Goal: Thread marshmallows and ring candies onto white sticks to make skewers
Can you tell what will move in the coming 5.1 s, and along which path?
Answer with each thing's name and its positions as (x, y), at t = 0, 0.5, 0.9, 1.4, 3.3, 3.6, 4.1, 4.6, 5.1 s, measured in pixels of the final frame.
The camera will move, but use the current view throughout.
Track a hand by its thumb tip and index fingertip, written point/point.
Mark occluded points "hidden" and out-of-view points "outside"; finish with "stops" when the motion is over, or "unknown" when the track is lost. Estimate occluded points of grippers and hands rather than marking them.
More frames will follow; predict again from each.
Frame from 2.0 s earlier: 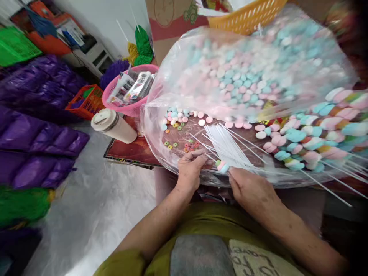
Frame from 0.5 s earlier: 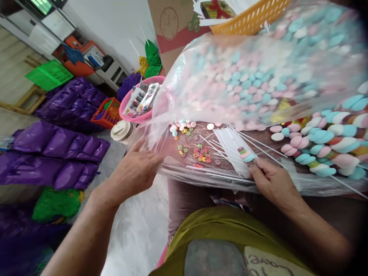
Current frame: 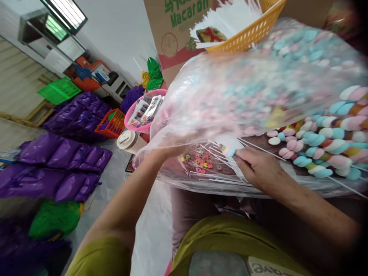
white skewer stick with candies: (229, 152) (238, 154) (242, 160) (244, 162) (249, 156) (247, 172) (245, 183) (240, 185) (233, 180)
pink and white marshmallow pair: hidden hidden hidden hidden (234, 169) (221, 167) (218, 169) (221, 172) (223, 175)
right hand: (238, 160)/(245, 169) (244, 162)/(246, 173) (246, 170)/(248, 180) (248, 170)/(250, 182) (238, 170)/(237, 169) (251, 185)/(254, 197) (257, 194)/(257, 200) (251, 198)/(251, 203) (242, 188)/(241, 195)

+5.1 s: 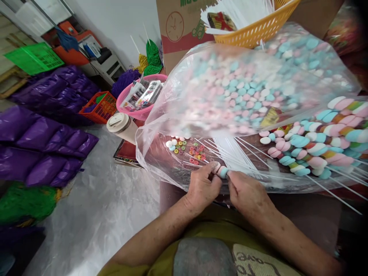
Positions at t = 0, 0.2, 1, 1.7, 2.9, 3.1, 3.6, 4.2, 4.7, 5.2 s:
white skewer stick with candies: (224, 172) (227, 168) (213, 174) (214, 179) (215, 174) (216, 174) (211, 172) (217, 173) (229, 168) (239, 164)
pink and white marshmallow pair: (216, 167) (219, 161) (203, 166) (203, 170) (206, 165) (207, 164) (206, 163) (207, 164) (221, 156) (233, 150)
yellow ring candy: hidden hidden (196, 162) (196, 164) (202, 162) (204, 162) (204, 161) (204, 161) (219, 151) (231, 146)
dark red ring candy: hidden hidden hidden hidden (200, 157) (202, 158) (201, 158) (201, 159) (216, 148) (230, 142)
blue and white marshmallow pair: hidden hidden hidden hidden hidden hidden hidden hidden (196, 165) (226, 174)
left hand: (217, 177)/(223, 166) (187, 161)/(189, 152) (198, 163)/(196, 161) (196, 164)/(195, 162) (202, 161)/(198, 158) (201, 160)/(199, 159) (204, 153)/(208, 159) (175, 145)/(174, 137) (195, 161)/(194, 159) (223, 173)/(222, 165)
right hand: (232, 180)/(229, 187) (231, 175)/(234, 185) (223, 182)/(220, 186) (225, 187)/(220, 190) (221, 180)/(221, 188) (220, 180)/(223, 191) (217, 181)/(214, 186) (223, 180)/(230, 191) (226, 177)/(225, 179) (233, 177)/(231, 172)

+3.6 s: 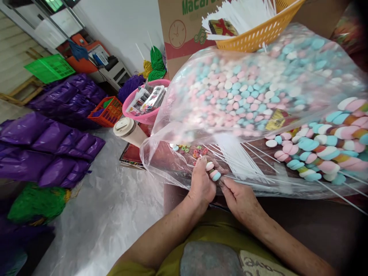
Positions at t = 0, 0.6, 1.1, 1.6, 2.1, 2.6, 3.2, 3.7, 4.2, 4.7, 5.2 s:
white skewer stick with candies: (215, 176) (220, 177) (233, 171) (243, 168) (243, 164) (255, 162) (245, 160) (246, 163) (249, 191) (239, 190) (233, 188)
pink and white marshmallow pair: (210, 166) (211, 168) (224, 159) (237, 154) (240, 150) (254, 147) (242, 147) (242, 147) (236, 178) (227, 179) (222, 178)
yellow ring candy: (207, 164) (208, 164) (222, 154) (235, 149) (238, 145) (254, 141) (241, 142) (239, 141) (231, 172) (223, 175) (219, 174)
dark red ring candy: (205, 162) (204, 162) (220, 151) (233, 145) (237, 141) (254, 137) (240, 137) (238, 137) (228, 169) (220, 172) hidden
blue and white marshmallow pair: hidden hidden (199, 168) (230, 178) (230, 175) (224, 177) (238, 182) (236, 176) (214, 162) (212, 165) (213, 170)
left hand: (207, 157)/(212, 162) (178, 148)/(178, 140) (199, 164)/(197, 162) (226, 177)/(226, 169) (235, 185)/(231, 171) (224, 178)/(223, 171) (238, 187)/(238, 182) (239, 185)/(235, 169) (219, 165)/(211, 157) (213, 170)/(211, 160) (212, 175)/(215, 165)
right hand: (221, 184)/(218, 190) (227, 184)/(234, 196) (230, 181)/(229, 183) (237, 181)/(234, 176) (236, 177)/(234, 178) (247, 175)/(246, 174) (240, 171)/(240, 176) (239, 177)/(236, 176) (256, 202)/(262, 217) (246, 203)/(251, 216) (241, 201)/(245, 213)

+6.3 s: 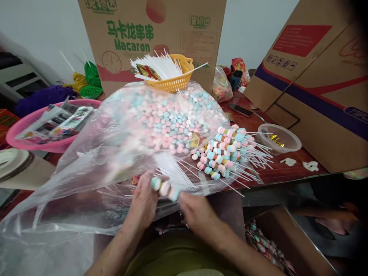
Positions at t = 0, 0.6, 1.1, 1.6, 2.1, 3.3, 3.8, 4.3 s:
white skewer stick: hidden hidden hidden hidden (159, 168) (174, 225) (158, 201) (159, 198)
white marshmallow pair: hidden hidden hidden hidden (147, 182) (144, 200) (140, 189) (139, 190)
left hand: (147, 172)/(154, 173) (122, 145)/(119, 138) (114, 176)/(118, 172) (111, 177)/(109, 171) (148, 186)/(152, 177) (144, 206)/(147, 193) (145, 193)/(141, 184) (144, 195)/(141, 185)
right hand: (186, 200)/(184, 210) (201, 164)/(200, 167) (163, 170)/(161, 173) (117, 170)/(121, 170) (149, 181)/(151, 180) (174, 229)/(155, 227) (174, 214)/(154, 198) (176, 213)/(162, 198)

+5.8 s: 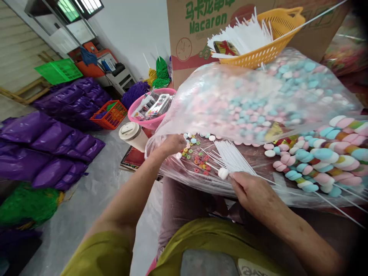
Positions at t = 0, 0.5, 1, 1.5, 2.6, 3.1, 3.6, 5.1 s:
white skewer stick: (221, 172) (218, 173) (215, 177) (216, 175) (250, 144) (237, 164) (232, 173) (238, 188)
white marshmallow pair: (223, 173) (219, 173) (214, 176) (216, 175) (251, 143) (237, 164) (232, 173) (238, 188)
green ring candy: hidden hidden (209, 174) (211, 173) (246, 137) (232, 160) (226, 168) (231, 183)
right hand: (231, 177)/(234, 187) (225, 180)/(226, 187) (222, 180)/(220, 185) (223, 183)/(222, 189) (250, 155)/(247, 160) (244, 174)/(239, 178) (233, 182)/(230, 182) (249, 199)/(243, 199)

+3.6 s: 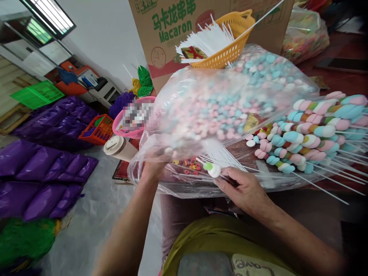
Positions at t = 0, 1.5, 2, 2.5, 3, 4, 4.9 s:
white skewer stick: (215, 171) (224, 184) (219, 182) (216, 176) (221, 168) (212, 179) (210, 180)
white marshmallow pair: (214, 171) (224, 184) (218, 182) (214, 176) (221, 168) (212, 179) (210, 180)
green ring candy: (209, 166) (217, 180) (213, 179) (215, 171) (216, 164) (206, 176) (205, 177)
pale pink marshmallow pair: hidden (201, 170) (209, 170) (205, 173) (212, 161) (201, 174) (201, 174)
right hand: (216, 179)/(214, 180) (233, 193)/(230, 194) (230, 194)/(225, 195) (232, 188)/(230, 192) (226, 178)/(225, 182) (222, 188)/(220, 188) (218, 186)/(219, 194)

